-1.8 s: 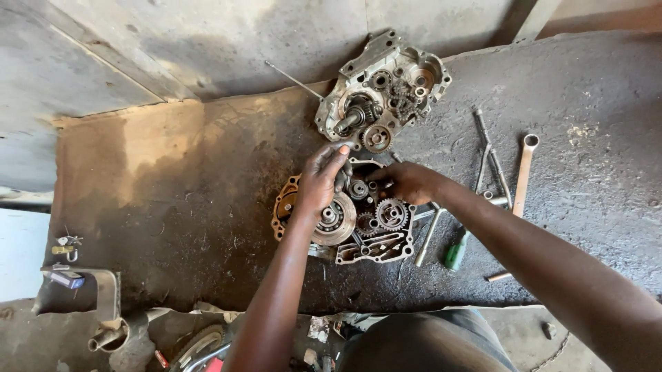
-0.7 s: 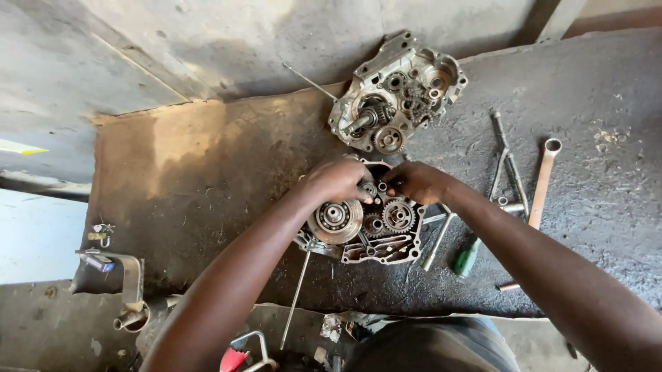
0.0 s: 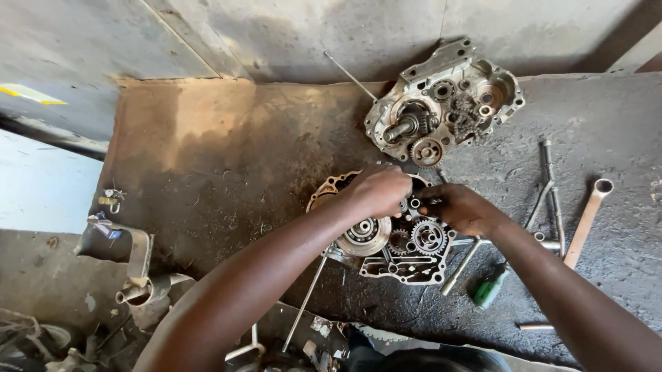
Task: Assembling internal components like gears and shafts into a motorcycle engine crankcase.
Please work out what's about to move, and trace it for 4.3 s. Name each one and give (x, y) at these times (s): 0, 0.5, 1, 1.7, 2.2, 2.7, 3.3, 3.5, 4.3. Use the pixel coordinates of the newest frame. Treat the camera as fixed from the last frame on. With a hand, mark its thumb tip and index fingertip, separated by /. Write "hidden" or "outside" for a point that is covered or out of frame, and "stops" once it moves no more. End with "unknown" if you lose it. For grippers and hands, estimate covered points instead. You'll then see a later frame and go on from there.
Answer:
metal shift fork: (415, 206) (420, 206) (418, 207) (423, 205) (425, 202) (424, 194) (421, 201) (423, 208) (439, 188)
right hand: (418, 210)/(411, 203) (420, 209)/(412, 203) (411, 202)/(408, 199) (414, 199)/(406, 197) (412, 206)/(413, 197) (424, 200)/(425, 187) (419, 205)/(411, 194) (420, 209)/(414, 200) (442, 190)/(435, 173)

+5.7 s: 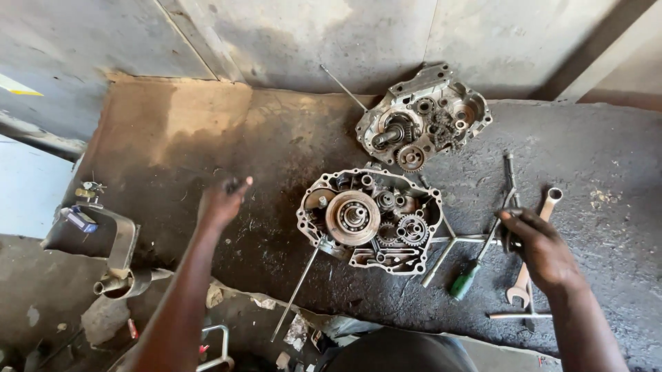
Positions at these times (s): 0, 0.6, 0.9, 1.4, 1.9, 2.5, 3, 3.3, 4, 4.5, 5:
metal shift fork: (509, 229) (471, 159) (466, 184) (466, 189) stops
dark timing chain: (440, 126) (440, 126) (440, 126) hidden hidden hidden (447, 124) (444, 140) (393, 135) (341, 141) (387, 127)
small dark gear: (410, 131) (410, 131) (410, 131) (415, 132) (440, 116) (482, 174) (481, 178) (480, 180) (476, 189) stops
left hand: (250, 179)/(246, 193) (292, 156)/(294, 171) (387, 127)/(378, 128) (394, 145)/(386, 137) (401, 129)/(389, 120) (370, 186)/(363, 177) (366, 182)/(362, 181) (363, 182)/(361, 181) (390, 158)/(386, 127) (333, 135)/(339, 130) (345, 146)/(345, 126)
right hand: (505, 218)/(494, 218) (459, 155)/(465, 167) (462, 174)/(464, 170) (421, 139)/(420, 121) (432, 106)/(432, 95) (480, 172)/(481, 158) (434, 144)/(437, 131) (440, 139)/(438, 131) (392, 105)/(397, 87) (369, 145)/(367, 125) (447, 78)/(452, 70)

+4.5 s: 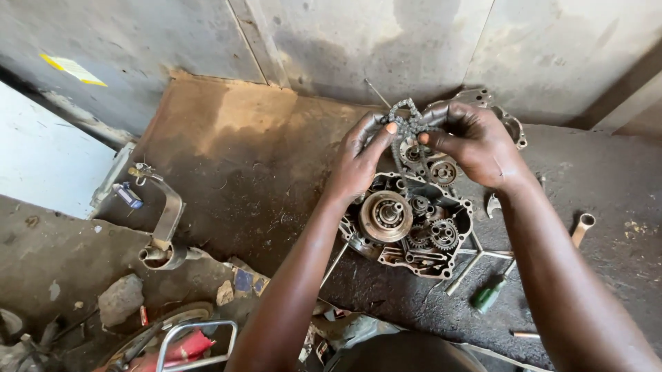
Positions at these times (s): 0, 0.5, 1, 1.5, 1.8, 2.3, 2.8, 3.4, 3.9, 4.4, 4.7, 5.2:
dark timing chain: (407, 124) (453, 112) (463, 130) (531, 147) (530, 206) (523, 198) stops
kick-start shaft with gear and spring: hidden hidden hidden hidden hidden (420, 151) (436, 136) (471, 163) (470, 177) (472, 178) (482, 174) (487, 173)
left hand: (391, 126)/(394, 124) (397, 140)/(397, 123) (392, 123)/(396, 118) (463, 144)/(462, 125) (409, 171)/(410, 165) (412, 176)/(409, 172) (408, 178)/(405, 175) (436, 153)/(437, 156) (422, 162)/(422, 169) (437, 176)/(436, 161) (450, 193)/(451, 157) (466, 193)/(455, 174)
right hand: (419, 141)/(418, 122) (499, 84)/(506, 77) (540, 100)/(542, 98) (505, 145)/(504, 151) (516, 190)/(534, 181) (422, 162)/(417, 143) (424, 139)/(430, 136) (485, 158)/(480, 148) (478, 171)/(476, 154) (490, 171)/(483, 162) (502, 168)/(492, 158) (500, 165)/(490, 167)

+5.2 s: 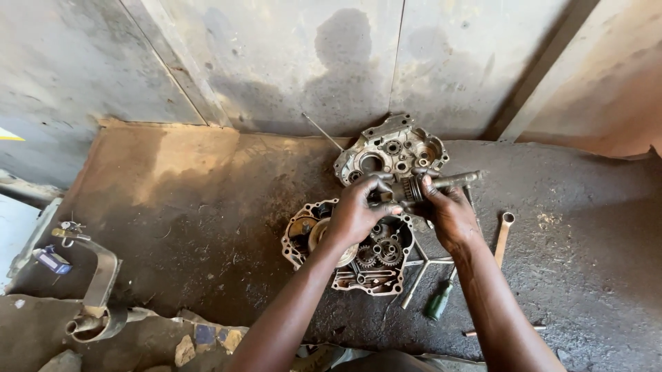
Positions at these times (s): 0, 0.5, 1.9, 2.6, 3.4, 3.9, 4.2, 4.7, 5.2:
kick-start shaft with gear and spring: (417, 188) (416, 186) (410, 184) (399, 201) (396, 211) (399, 215) (386, 218) (398, 219) (424, 206)
left hand: (399, 209)/(386, 193) (406, 214)/(393, 181) (402, 220)/(389, 190) (397, 190)/(387, 183) (374, 181)/(374, 180) (379, 185)/(378, 183) (388, 192)/(385, 186) (385, 190)/(382, 187) (376, 183)/(376, 181)
right hand: (423, 181)/(417, 183) (427, 175)/(418, 177) (406, 173)/(409, 162) (396, 195)/(392, 176) (405, 189)/(398, 209) (400, 197)/(402, 213) (379, 200)/(389, 214) (396, 198)/(405, 210) (445, 178)/(421, 194)

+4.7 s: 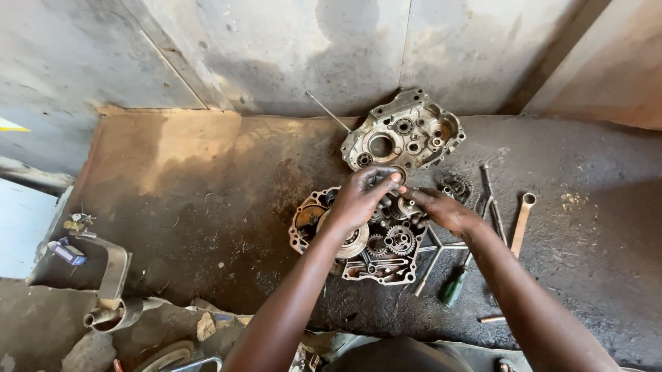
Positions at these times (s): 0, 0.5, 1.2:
kick-start shaft with gear and spring: (409, 207) (436, 193) (414, 202)
right hand: (407, 186)/(416, 196) (460, 163)/(433, 179) (420, 183)/(423, 198)

